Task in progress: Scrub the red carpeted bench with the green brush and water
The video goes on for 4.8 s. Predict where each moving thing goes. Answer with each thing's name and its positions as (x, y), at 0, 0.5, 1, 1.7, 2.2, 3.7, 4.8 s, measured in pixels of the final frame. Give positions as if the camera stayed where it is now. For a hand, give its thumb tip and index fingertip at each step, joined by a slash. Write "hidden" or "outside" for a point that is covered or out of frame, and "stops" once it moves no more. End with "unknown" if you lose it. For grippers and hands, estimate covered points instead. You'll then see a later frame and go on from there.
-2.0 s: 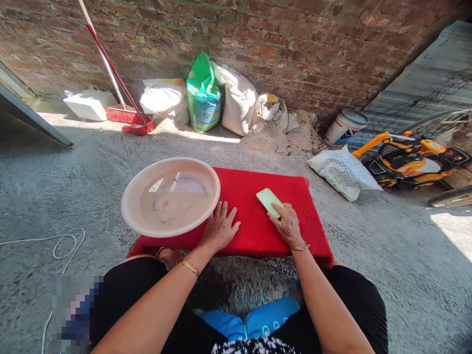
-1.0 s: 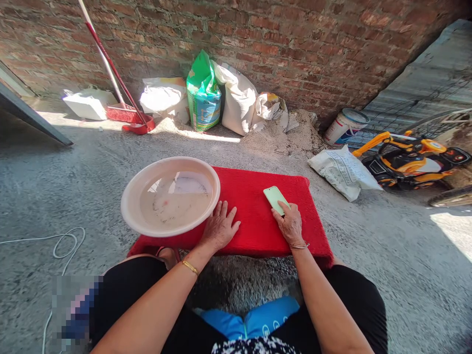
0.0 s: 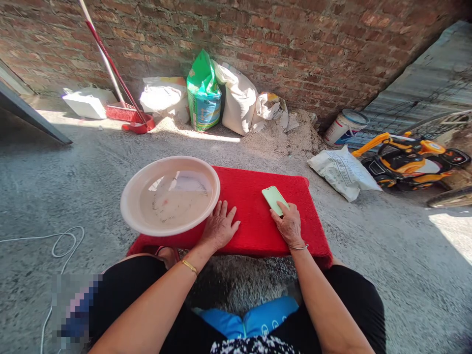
light green scrub brush: (275, 201) (276, 200) (285, 200) (278, 202) (263, 204) (266, 204) (268, 204)
right hand: (273, 210)/(277, 203) (273, 210)/(278, 202) (279, 207)/(283, 202) (273, 210)/(279, 204) (260, 215)/(265, 207) (262, 214)/(266, 208) (263, 211)/(270, 208)

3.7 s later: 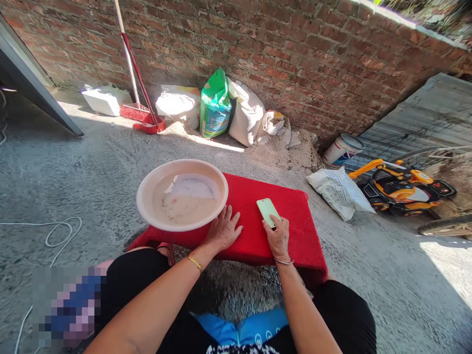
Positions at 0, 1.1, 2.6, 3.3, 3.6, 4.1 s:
light green scrub brush: (268, 212) (271, 213) (272, 206) (253, 206) (273, 206) (272, 206)
right hand: (264, 221)/(268, 216) (265, 219)/(272, 217) (265, 209)/(271, 206) (253, 212)/(256, 205) (266, 209)/(274, 206) (267, 208)/(273, 206)

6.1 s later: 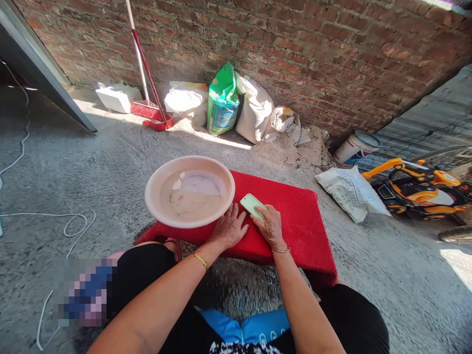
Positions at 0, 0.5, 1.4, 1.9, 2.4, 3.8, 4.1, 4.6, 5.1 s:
light green scrub brush: (254, 206) (256, 205) (255, 206) (260, 206) (275, 203) (290, 205) (269, 200) (297, 211) (298, 224)
right hand: (254, 214)/(257, 207) (255, 213)/(258, 206) (256, 213)/(259, 206) (257, 212)/(261, 206) (269, 207)/(274, 205) (282, 205)/(288, 205) (265, 207)/(270, 203) (291, 212)/(298, 213) (290, 225)/(297, 225)

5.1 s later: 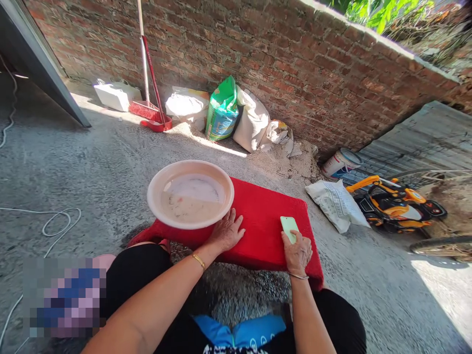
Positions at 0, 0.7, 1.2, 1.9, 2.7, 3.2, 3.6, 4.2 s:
light green scrub brush: (290, 230) (281, 236) (299, 244) (299, 249) (275, 235) (271, 228) (288, 229) (270, 221)
left hand: (243, 230)/(241, 217) (242, 229)/(240, 216) (241, 228)/(239, 215) (241, 226)/(239, 215) (241, 226)/(239, 215) (237, 222)/(235, 212) (240, 225)/(238, 214) (233, 236)/(233, 229)
right hand: (282, 231)/(289, 231) (277, 240)/(282, 238) (291, 246)/(296, 245) (295, 253)/(297, 251) (273, 243)/(278, 238) (267, 237)/(273, 232) (280, 235)/(284, 233) (264, 224)/(270, 223)

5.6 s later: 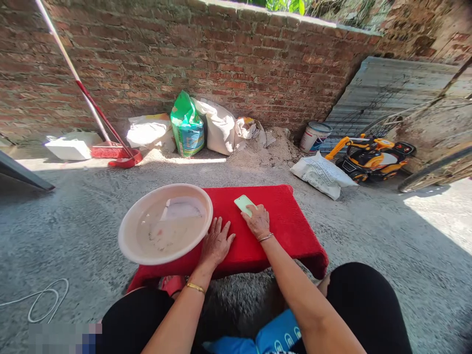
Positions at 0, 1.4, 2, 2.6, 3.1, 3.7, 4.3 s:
light green scrub brush: (246, 206) (252, 196) (225, 192) (292, 193) (280, 197) (282, 201) (258, 212)
right hand: (245, 213)/(249, 206) (249, 202)/(253, 197) (224, 199)/(228, 193) (288, 195)/(293, 194) (279, 203)/(282, 198) (278, 207)/(283, 204) (256, 222)/(261, 217)

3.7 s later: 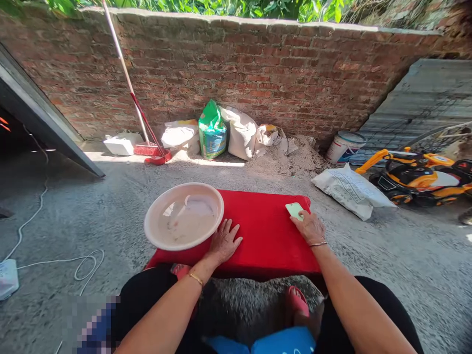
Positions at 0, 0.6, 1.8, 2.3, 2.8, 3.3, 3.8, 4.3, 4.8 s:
light green scrub brush: (296, 211) (268, 220) (233, 235) (254, 235) (261, 228) (264, 225) (247, 213) (239, 207) (245, 198)
left hand: (239, 238)/(238, 226) (246, 252)/(249, 249) (239, 244)/(232, 231) (258, 242)/(251, 230) (266, 236)/(258, 226) (269, 233)/(261, 223) (255, 222)/(247, 215) (248, 213)/(240, 207) (253, 205)/(245, 199)
right hand: (290, 217)/(296, 215) (265, 229)/(271, 225) (294, 239)/(295, 235) (298, 239)/(302, 234) stops

